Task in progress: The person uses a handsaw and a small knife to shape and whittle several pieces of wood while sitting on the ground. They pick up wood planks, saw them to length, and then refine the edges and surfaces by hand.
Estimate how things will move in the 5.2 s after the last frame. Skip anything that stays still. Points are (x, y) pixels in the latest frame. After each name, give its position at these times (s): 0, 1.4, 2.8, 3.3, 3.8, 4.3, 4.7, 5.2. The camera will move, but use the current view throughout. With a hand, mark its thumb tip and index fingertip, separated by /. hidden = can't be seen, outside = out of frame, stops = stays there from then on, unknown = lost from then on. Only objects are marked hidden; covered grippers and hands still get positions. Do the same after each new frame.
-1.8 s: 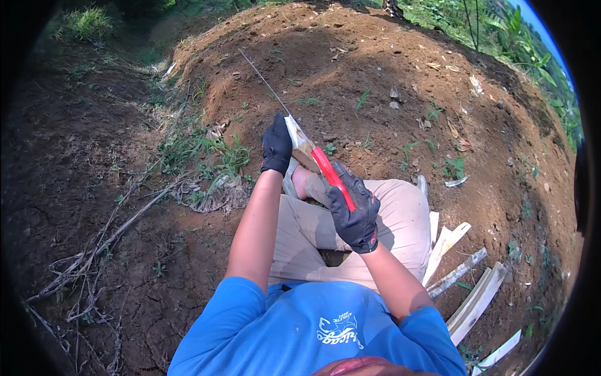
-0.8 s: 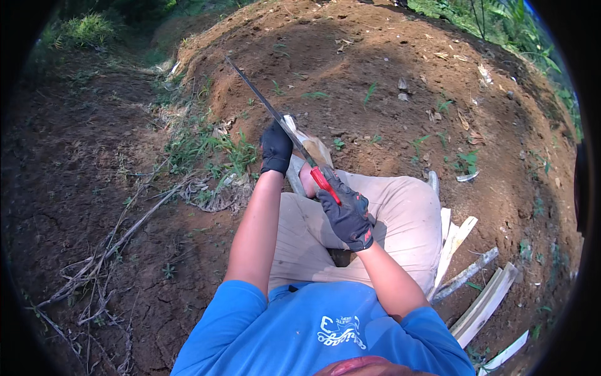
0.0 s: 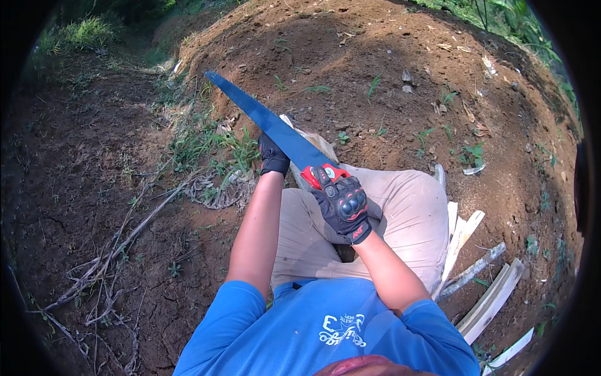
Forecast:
handsaw with red handle: (285, 139) (295, 131) (321, 164) (327, 177) (354, 212) (357, 223) (361, 233) (375, 218)
wide pale and brown wood plank: (312, 143) (308, 128) (316, 142) (310, 140) (310, 138) (317, 144) (323, 147) (331, 156)
left hand: (287, 123)/(284, 127) (306, 124)/(301, 125) (294, 116)/(290, 116) (281, 113)/(279, 117) (278, 108)/(280, 114) (285, 110)/(296, 116) (300, 119)/(303, 119) (315, 132)/(319, 131)
right hand: (316, 191)/(317, 169) (326, 191)/(330, 168) (344, 223)/(348, 203) (354, 237)/(359, 217) (379, 279)/(386, 258) (391, 296)/(393, 281) (396, 303)/(400, 284) (396, 294)/(400, 277)

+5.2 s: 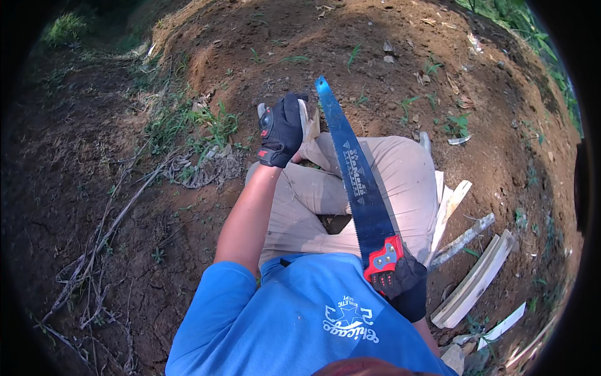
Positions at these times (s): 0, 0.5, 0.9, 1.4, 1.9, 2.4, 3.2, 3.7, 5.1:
handsaw with red handle: (360, 185) (357, 199) (358, 201) (374, 199) (354, 198) (357, 203) (354, 193) (364, 202) (342, 214)
wide pale and brown wood plank: (309, 122) (303, 112) (308, 111) (308, 117) (307, 110) (309, 112) (306, 107) (309, 112) (299, 115)
left hand: (291, 98)/(295, 97) (281, 77)/(285, 79) (286, 71)/(292, 79) (288, 79)/(295, 86) (292, 75)/(297, 82) (292, 77)/(298, 82) (289, 77)/(294, 84) (285, 82)/(290, 84) (264, 82)/(272, 80)
right hand: (387, 265)/(390, 247) (384, 271)/(390, 249) (381, 279)/(387, 256) (393, 267)/(394, 248) (388, 266)/(384, 250) (380, 279)/(388, 256) (386, 259)/(384, 242) (387, 269)/(392, 250) (336, 191)/(325, 202)

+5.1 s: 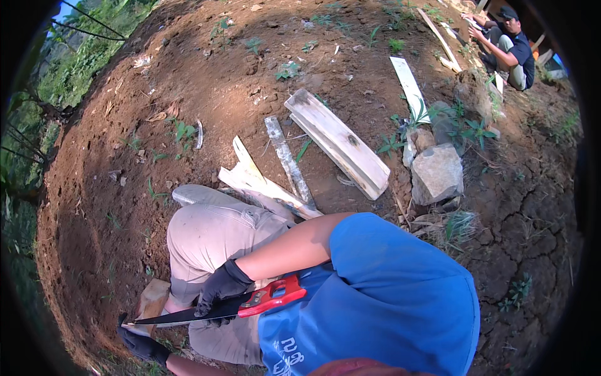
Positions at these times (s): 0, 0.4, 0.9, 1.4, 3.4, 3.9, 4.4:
handsaw with red handle: (224, 309) (199, 277) (187, 337) (258, 312) (170, 298) (190, 324) (181, 317)
wide pale and brown wood plank: (150, 305) (145, 308) (148, 312) (147, 301) (138, 300) (144, 317) (143, 312)
left hand: (121, 328)/(121, 318) (110, 326)/(108, 324) (116, 330)/(112, 327) (113, 317)/(115, 308) (103, 314)/(112, 302) (118, 335)/(122, 321) (126, 323)/(128, 308)
right hand: (201, 314)/(210, 323) (191, 284)/(190, 281) (211, 329)/(188, 324) (242, 369)/(234, 370) (183, 323)/(162, 293) (212, 334)/(193, 315) (186, 333)/(164, 311)

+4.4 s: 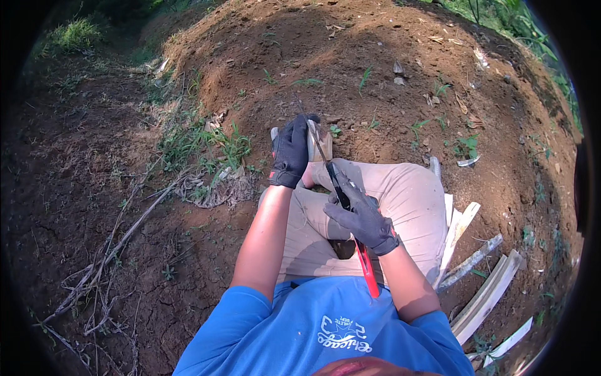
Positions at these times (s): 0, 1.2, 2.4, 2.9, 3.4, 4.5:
handsaw with red handle: (342, 197) (353, 214) (352, 224) (355, 230) (357, 245) (373, 251)
wide pale and brown wood plank: (318, 141) (317, 140) (308, 137) (318, 134) (328, 130) (332, 135)
left hand: (300, 119)/(314, 120) (301, 118)/(310, 119) (287, 108)/(298, 114) (309, 118)/(310, 113) (326, 130)/(312, 114) (342, 113)/(332, 115)
right hand: (327, 207)/(336, 172) (307, 170)/(331, 139) (319, 162)/(318, 145) (324, 159)/(328, 138) (331, 157)/(340, 139) (346, 150)/(343, 142)

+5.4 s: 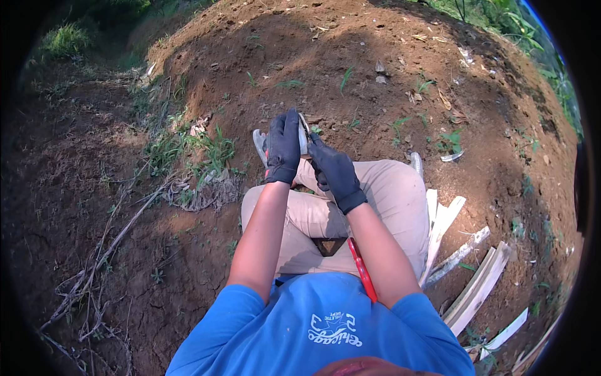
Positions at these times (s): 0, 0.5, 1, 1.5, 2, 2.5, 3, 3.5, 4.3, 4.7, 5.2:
handsaw with red handle: (352, 244) (338, 240) (348, 239) (358, 228) (316, 260) (350, 269) (356, 263) stops
wide pale and brown wood plank: (302, 138) (291, 137) (298, 140) (287, 140) (287, 156) (293, 166) (295, 167) (295, 160) (295, 157) (269, 160) (273, 165)
thin pointed wood strip: hidden hidden hidden hidden hidden hidden hidden hidden hidden (314, 205) (455, 196)
left hand: (293, 113)/(288, 113) (280, 119)/(278, 117) (284, 118)/(283, 117) (266, 114)/(268, 111) (277, 151)/(282, 138) (284, 173)/(294, 160) (288, 182)/(289, 166) (283, 173)/(280, 158) (282, 174)/(276, 164) (233, 163)/(229, 169) (246, 178)/(243, 172)
right hand: (310, 159)/(306, 147) (299, 155)/(305, 145) (303, 157)/(313, 142) (308, 191)/(308, 166) (318, 276)/(320, 242) (295, 251)/(303, 217) (290, 191)/(305, 182) (298, 180)/(306, 174) (292, 181)/(298, 184) (322, 221)/(324, 218) (457, 215)/(452, 218)

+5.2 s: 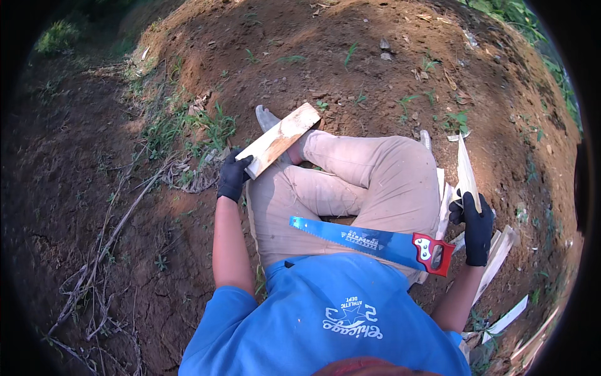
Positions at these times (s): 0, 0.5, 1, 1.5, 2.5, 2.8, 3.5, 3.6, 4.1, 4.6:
wide pale and brown wood plank: (278, 141) (267, 132) (285, 159) (295, 145) (294, 145) (292, 147) (270, 151) (267, 157) (265, 164) (413, 216)
thin pointed wood strip: (467, 177) (457, 200) stops
left hand: (250, 156)/(246, 149) (229, 142)/(225, 133) (263, 132)/(255, 123) (293, 102)/(301, 101) (286, 106)/(300, 106) (276, 110)/(290, 109) (221, 125)/(213, 126) (226, 135)/(216, 137) (182, 166)/(178, 146) (312, 177)/(334, 148)
right hand: (467, 196)/(462, 198) (475, 203)/(494, 197) (369, 190)/(378, 164) (305, 152)/(305, 129) (319, 128)/(314, 126) (321, 136)/(317, 136) (470, 165)/(479, 154) (475, 191)/(492, 170) (405, 235)/(444, 191) (431, 236)/(459, 209)

